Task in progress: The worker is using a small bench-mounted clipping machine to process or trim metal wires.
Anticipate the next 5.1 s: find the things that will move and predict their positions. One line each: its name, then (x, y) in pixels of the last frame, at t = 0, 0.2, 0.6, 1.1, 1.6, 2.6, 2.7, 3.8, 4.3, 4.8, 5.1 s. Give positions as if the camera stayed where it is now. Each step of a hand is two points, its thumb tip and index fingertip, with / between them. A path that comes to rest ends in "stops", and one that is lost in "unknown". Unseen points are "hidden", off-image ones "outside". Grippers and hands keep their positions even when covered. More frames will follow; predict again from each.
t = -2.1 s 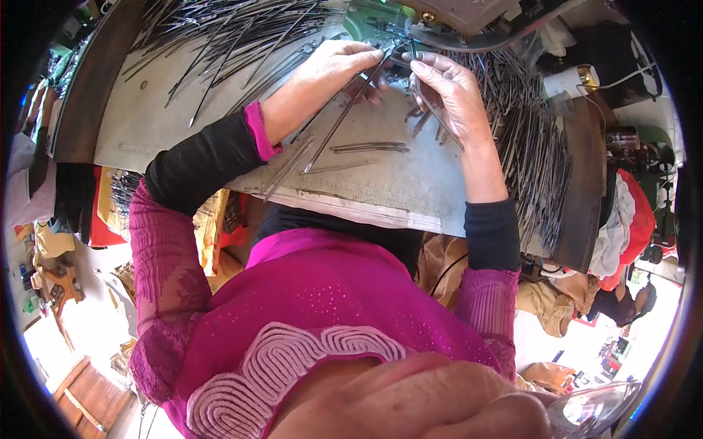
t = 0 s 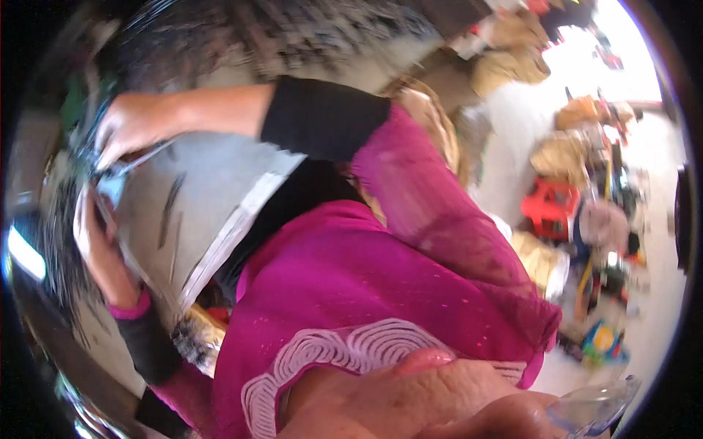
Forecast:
hinged metal rib assembly: (126, 165) (134, 158) (132, 160) (133, 157) (130, 163) (119, 170) (117, 165) (100, 125) (104, 119) (117, 158) (120, 158)
left hand: (86, 200)/(94, 183) (92, 197)/(100, 178) (92, 180)/(107, 169) (91, 168)/(106, 157) (89, 169)/(106, 164) (116, 180)/(126, 174) (116, 181)/(124, 176) (82, 160)/(96, 172) (85, 161)/(98, 171) (107, 178)/(121, 179) (77, 203)/(89, 206)
right hand: (103, 173)/(103, 163) (105, 168)/(107, 162) (117, 155)/(118, 152) (117, 148)/(118, 144) (116, 158)/(123, 158) (125, 164)/(139, 160) (124, 156)/(137, 154) (118, 90)/(117, 95) (121, 86)/(119, 93) (127, 156)/(118, 145) (134, 159)/(131, 150)

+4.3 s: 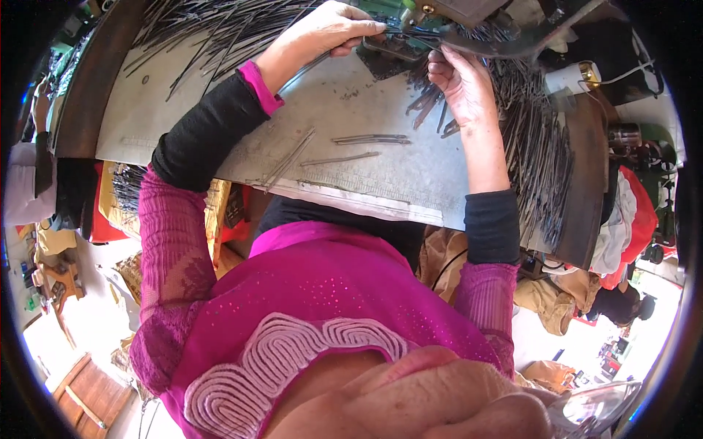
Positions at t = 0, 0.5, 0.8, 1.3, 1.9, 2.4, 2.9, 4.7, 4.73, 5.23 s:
hinged metal rib assembly: (423, 40) (400, 66) (398, 67) (379, 82) (374, 91) (367, 96) (400, 91) (403, 101) stops
thin metal wire: hidden hidden hidden hidden hidden (237, 63) (331, 57) (352, 63) stops
left hand: (386, 28)/(369, 41) (383, 59)/(372, 71) (344, 26)/(333, 39) (316, 42)/(308, 29) (296, 20)/(290, 16) (285, 20)/(284, 9) (365, 35)/(370, 34) (391, 34)/(395, 32) stops
right hand: (451, 49)/(440, 45) (408, 77)/(408, 62) (408, 86)/(404, 75) (383, 100)/(373, 80) (366, 81)/(356, 73) (363, 81)/(355, 68) (396, 87)/(392, 64) (403, 77)/(397, 65) stops

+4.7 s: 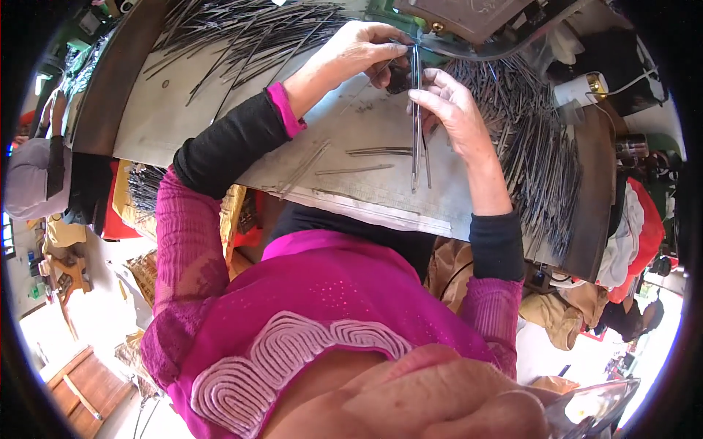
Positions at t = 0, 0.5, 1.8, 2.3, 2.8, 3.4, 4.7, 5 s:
hinged metal rib assembly: (416, 115) (416, 116) (411, 115) (412, 114) (434, 110) hidden hidden hidden
hinged metal rib strips: (382, 151) (382, 151) (382, 151) (382, 151) (382, 151) (396, 148) (426, 89) (420, 80)
thin metal wire: (368, 77) (366, 76) (358, 119) (358, 117) hidden hidden hidden hidden
left hand: (406, 50)/(409, 46) (408, 48)/(408, 44) (414, 51)/(405, 66) (417, 51)/(405, 67) (419, 58)/(408, 72) (395, 156)/(392, 136) (400, 95)/(394, 90) (406, 78)/(398, 83)
right hand: (416, 91)/(412, 79) (418, 92)/(412, 84) (418, 75)/(410, 72) (419, 73)/(410, 72) (431, 76)/(422, 75) (548, 134)/(555, 123) (447, 100)/(448, 91) (426, 102)/(430, 76)

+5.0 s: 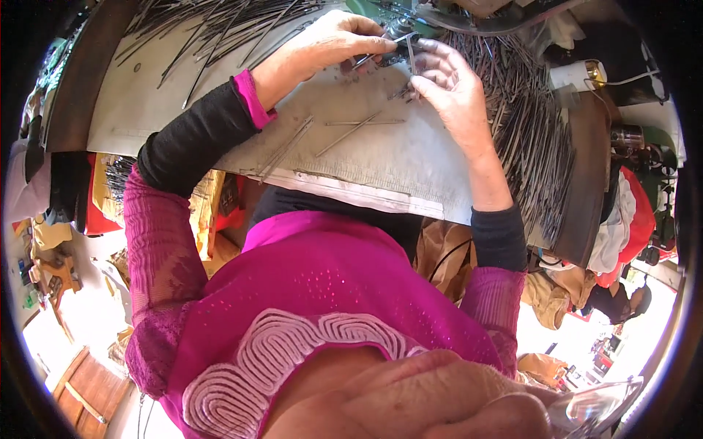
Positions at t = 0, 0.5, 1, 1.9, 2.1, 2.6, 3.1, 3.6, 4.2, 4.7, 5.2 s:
hinged metal rib strips: (411, 53) (415, 58) (416, 55) (419, 39) (441, 42) (438, 67) (439, 72) (439, 75) (422, 67) stops
left hand: (395, 49)/(386, 55) (391, 41)/(382, 46) (390, 40)/(382, 39) (388, 24)/(378, 36) (415, 48)/(408, 54) (311, 6)/outside outside outside (382, 26)/(372, 15) stops
right hand: (416, 76)/(421, 49) (420, 71)/(414, 61) (423, 67)/(416, 57) (433, 46)/(427, 36) (468, 44)/(459, 35) (456, 38)/(442, 38) (455, 40)/(442, 39) (452, 42)/(437, 42) (417, 47)/(409, 47) (420, 41)/(409, 43) (417, 42)/(406, 43)

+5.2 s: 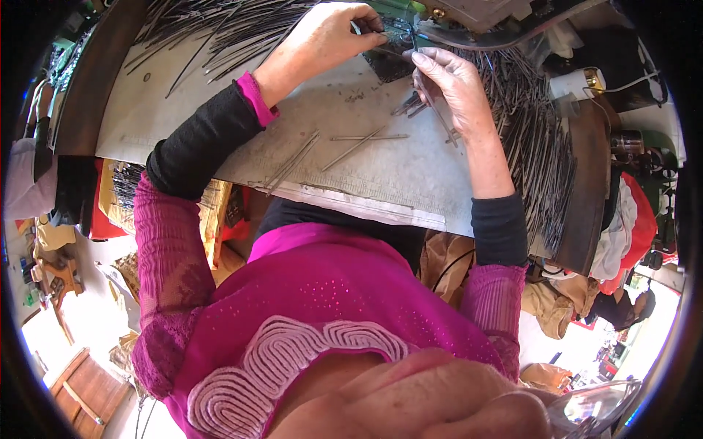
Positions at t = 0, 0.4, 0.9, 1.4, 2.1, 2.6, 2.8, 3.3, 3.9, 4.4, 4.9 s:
hinged metal rib strips: (424, 88) (425, 85) (423, 84) (424, 89) (420, 84) (381, 86) (397, 79) (414, 63) (427, 40) (425, 43) (413, 74)
long dark metal rib: (369, 35) (315, 70) (331, 113) (380, 108) (392, 109) (352, 104) (367, 96) (371, 75) (331, 54) (330, 54) hidden
left hand: (384, 39)/(375, 28) (380, 40)/(368, 29) (387, 47)/(392, 61) (393, 43)/(391, 52) (391, 41)/(388, 52) (399, 47)/(393, 58) (398, 75)/(389, 78) (395, 70)/(383, 77) (387, 22)/(360, 41) (386, 22)/(354, 40) (391, 67)/(372, 79)
right hand: (419, 58)/(409, 59) (419, 59)/(409, 61) (423, 57)/(411, 56) (423, 68)/(411, 64) (420, 72)/(412, 67) (389, 103)/(381, 109) (402, 96)/(398, 105) (440, 63)/(426, 61) (464, 50)/(448, 45) (460, 51)/(444, 47) (408, 84)/(409, 69)

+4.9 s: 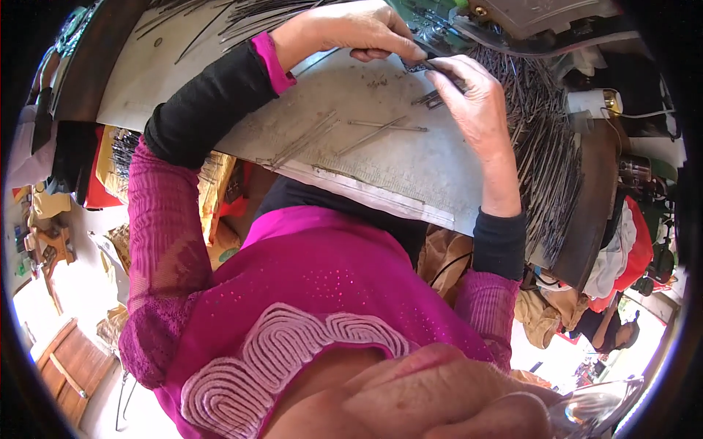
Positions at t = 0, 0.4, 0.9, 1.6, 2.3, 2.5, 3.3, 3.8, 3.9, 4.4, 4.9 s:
hinged metal rib strips: (442, 68) (441, 90) (426, 105) (422, 113) (427, 104) (429, 105) (396, 90) (374, 74) (374, 73) (368, 68) (362, 62)
thin metal wire: hidden hidden (303, 64) (333, 66) (357, 63) (363, 61) (333, 65) (327, 57) (323, 56) (314, 50) (315, 49)
left hand: (421, 57)/(399, 66) (360, 29)/(349, 22) (365, 29)/(358, 20) (418, 33)/(421, 33) (431, 29)/(432, 24) (439, 25)/(433, 30) (397, 13)/(403, 22) (393, 5)/(388, 17) (383, 5)/(383, 16) (369, 4)/(379, 5) (368, 3)/outside
right hand: (434, 77)/(437, 62) (440, 80)/(436, 70) (426, 93)/(417, 83) (420, 94)/(415, 84) (429, 84)/(423, 74) (433, 83)/(427, 72) (404, 63)/(399, 65) (387, 46)/(383, 44) (384, 46)/(382, 46) (379, 42)/(378, 41) (373, 38)/(368, 31)

